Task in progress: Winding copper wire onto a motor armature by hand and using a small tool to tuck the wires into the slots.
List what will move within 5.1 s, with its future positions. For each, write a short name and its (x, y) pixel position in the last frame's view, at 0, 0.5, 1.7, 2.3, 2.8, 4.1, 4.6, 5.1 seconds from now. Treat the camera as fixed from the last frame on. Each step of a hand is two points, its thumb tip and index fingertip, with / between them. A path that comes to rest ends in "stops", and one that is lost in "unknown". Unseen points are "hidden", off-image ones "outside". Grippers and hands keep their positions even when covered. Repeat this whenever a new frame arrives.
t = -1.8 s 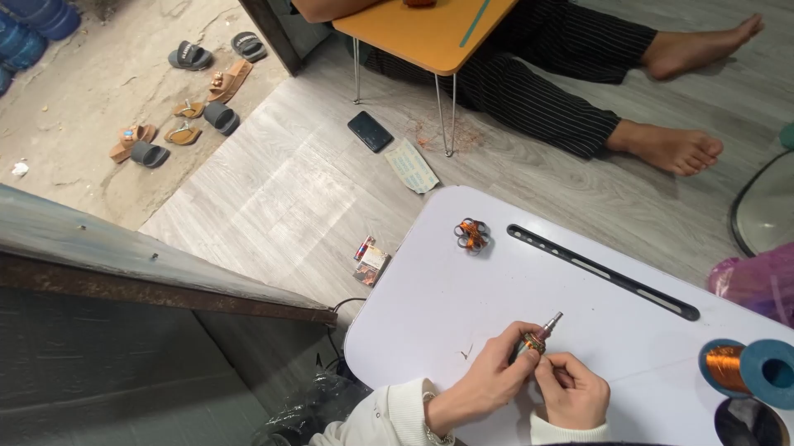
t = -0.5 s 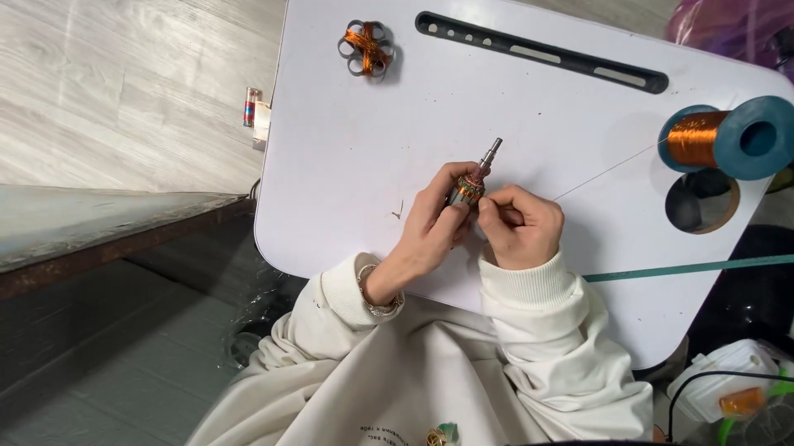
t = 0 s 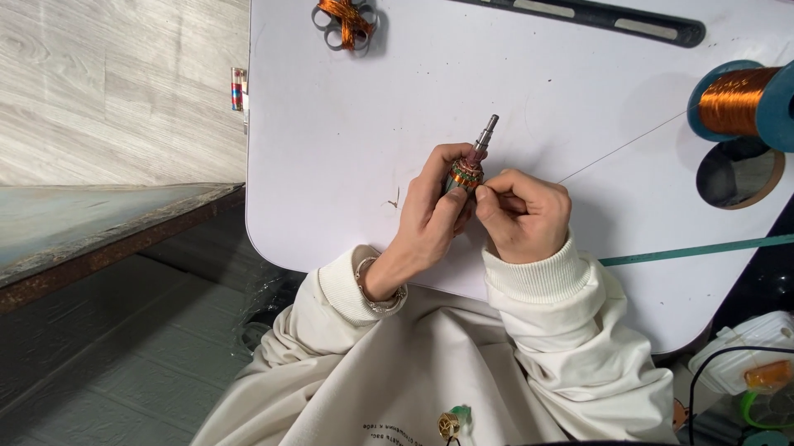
thin copper wire strand: (620, 149) (618, 148) (615, 148) (614, 145) (611, 147) (602, 146) stops
left hand: (459, 192)/(479, 164) (459, 193)/(479, 170) (446, 176)/(477, 159) (460, 175)/(477, 140) (439, 175)/(468, 154) (459, 196)/(469, 155) (460, 188)/(466, 156) (439, 179)/(464, 159)

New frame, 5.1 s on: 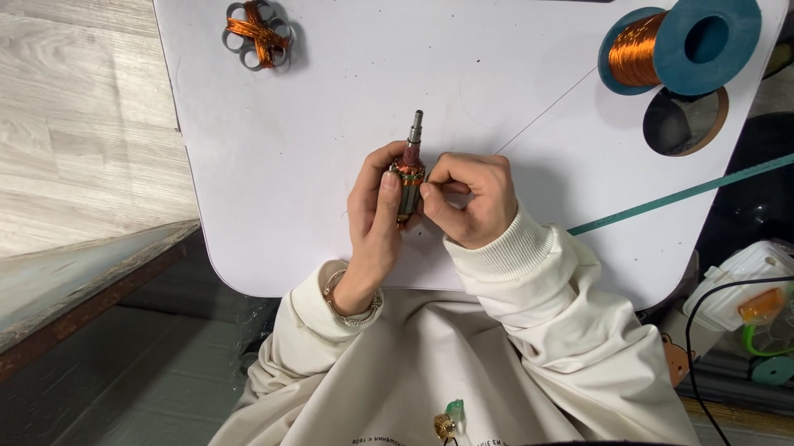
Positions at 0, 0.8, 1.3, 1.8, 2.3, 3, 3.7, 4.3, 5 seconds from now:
thin copper wire strand: (545, 111) (539, 114) (536, 117) (537, 118) (537, 117) (531, 117) (533, 118) (528, 120) (525, 120)
left hand: (389, 178)/(412, 153) (400, 196)/(412, 152) (407, 199)/(411, 156) (405, 198)/(412, 157) (399, 175)/(412, 140) (417, 190)/(417, 160) (409, 185)/(418, 144) (399, 184)/(418, 148) (406, 186)/(417, 146)
right hand: (420, 182)/(437, 205) (428, 179)/(447, 204) (429, 179)/(450, 202) (431, 180)/(453, 203) (432, 177)/(453, 199) (425, 185)/(449, 202) (426, 180)/(447, 200) (426, 181)/(441, 200) (426, 180)/(441, 196)

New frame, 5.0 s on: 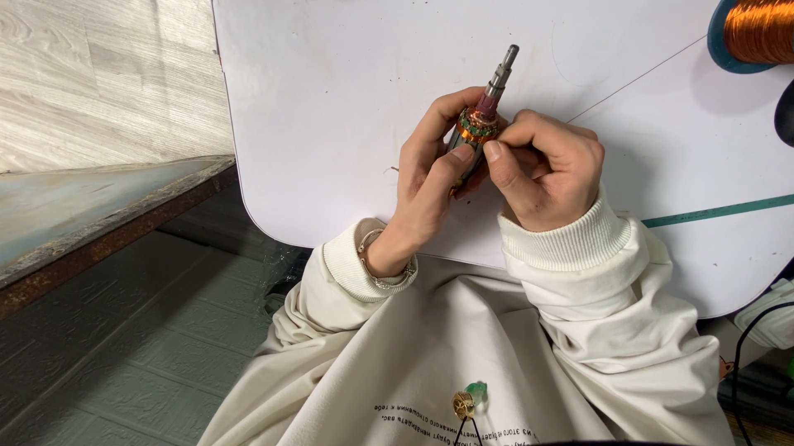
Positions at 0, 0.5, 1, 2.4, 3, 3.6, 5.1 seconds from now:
left hand: (468, 146)/(488, 99) (462, 153)/(484, 108) (459, 154)/(485, 102) (456, 157)/(484, 106) (455, 131)/(490, 101) (447, 122)/(490, 102) (477, 153)/(501, 108)
right hand: (492, 141)/(504, 163) (484, 141)/(500, 166) (497, 137)/(512, 167) (502, 137)/(517, 173) (500, 133)/(513, 172) (496, 137)/(506, 168) (506, 145)/(525, 174)

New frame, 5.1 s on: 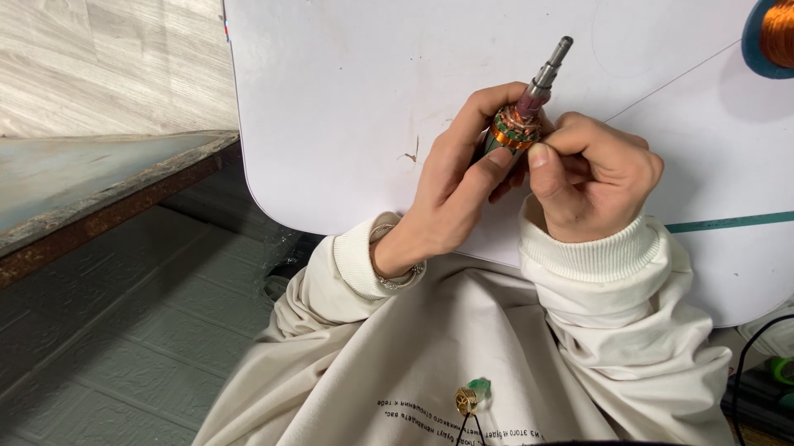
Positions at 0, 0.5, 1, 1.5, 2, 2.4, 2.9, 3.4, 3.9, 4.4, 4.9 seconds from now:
left hand: (505, 149)/(534, 101) (509, 153)/(535, 104) (513, 151)/(528, 108) (504, 152)/(533, 114) (507, 166)/(531, 109) (508, 134)/(530, 72) (498, 155)/(526, 109) (502, 151)/(529, 114) (500, 134)/(524, 120) (511, 131)/(526, 96) (490, 115)/(528, 89)
right hand: (536, 142)/(551, 173) (540, 145)/(552, 177) (533, 145)/(547, 175) (541, 145)/(557, 175) (541, 147)/(557, 177) (536, 135)/(548, 168) (519, 142)/(538, 174) (521, 142)/(537, 175) (521, 144)/(541, 176) (529, 136)/(546, 168) (524, 137)/(541, 169)

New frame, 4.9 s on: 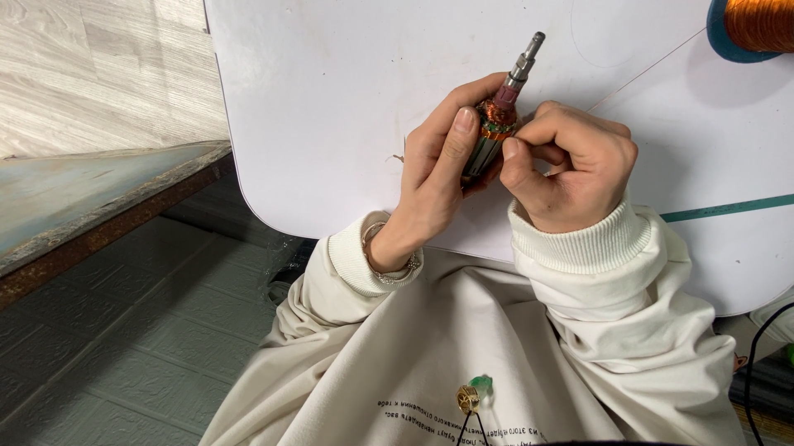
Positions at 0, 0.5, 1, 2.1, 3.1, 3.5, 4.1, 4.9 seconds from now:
motor armature with steel shaft: (495, 121) (488, 125) (497, 116) (505, 109) (491, 124) (490, 127) (481, 130) (496, 121)
thin copper wire strand: (645, 69) (640, 73) (644, 64) (639, 69) (630, 75) stops
left hand: (470, 112)/(509, 84) (478, 140)/(514, 103) (471, 118)/(503, 74) (493, 128)/(505, 71) (483, 145)/(500, 98) (487, 148)/(501, 105) (490, 149)/(495, 112) (487, 145)/(515, 88)

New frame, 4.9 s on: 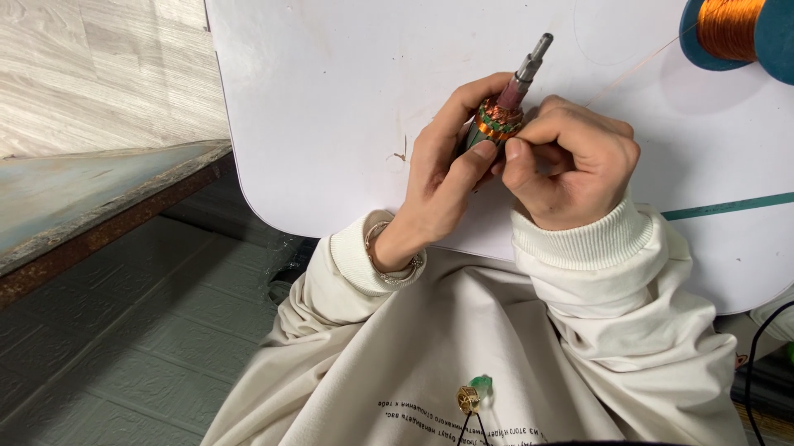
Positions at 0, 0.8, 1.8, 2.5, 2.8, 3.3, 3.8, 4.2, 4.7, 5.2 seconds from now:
motor armature with steel shaft: (498, 120) (490, 121) (491, 118) (489, 120) (488, 118) (463, 103) (367, 66) (273, 61) (274, 77) (449, 96)
teal spool of copper wire: (744, 28) (744, 28) (744, 28) (744, 28) (744, 28) (744, 28) (774, 21) outside outside outside
thin copper wire strand: (633, 69) (630, 69) (624, 71) (619, 74) (621, 72) (632, 78) (525, 36) (519, 9) (565, 37) outside
left hand: (489, 144)/(516, 87) (475, 147)/(508, 94) (486, 140)/(506, 96) (477, 142)/(507, 88) (479, 137)/(502, 91) (476, 114)/(479, 61) (378, 69)/(383, 18) (280, 70)/(278, 23) (286, 79)/(293, 30) (447, 112)/(491, 40)
right hand: (508, 135)/(520, 160) (509, 132)/(530, 159) (508, 128)/(526, 159) (506, 130)/(523, 159) (508, 129)/(525, 159) (512, 119)/(508, 123) (768, 58)/(788, 35) outside outside (509, 125)/(511, 144)

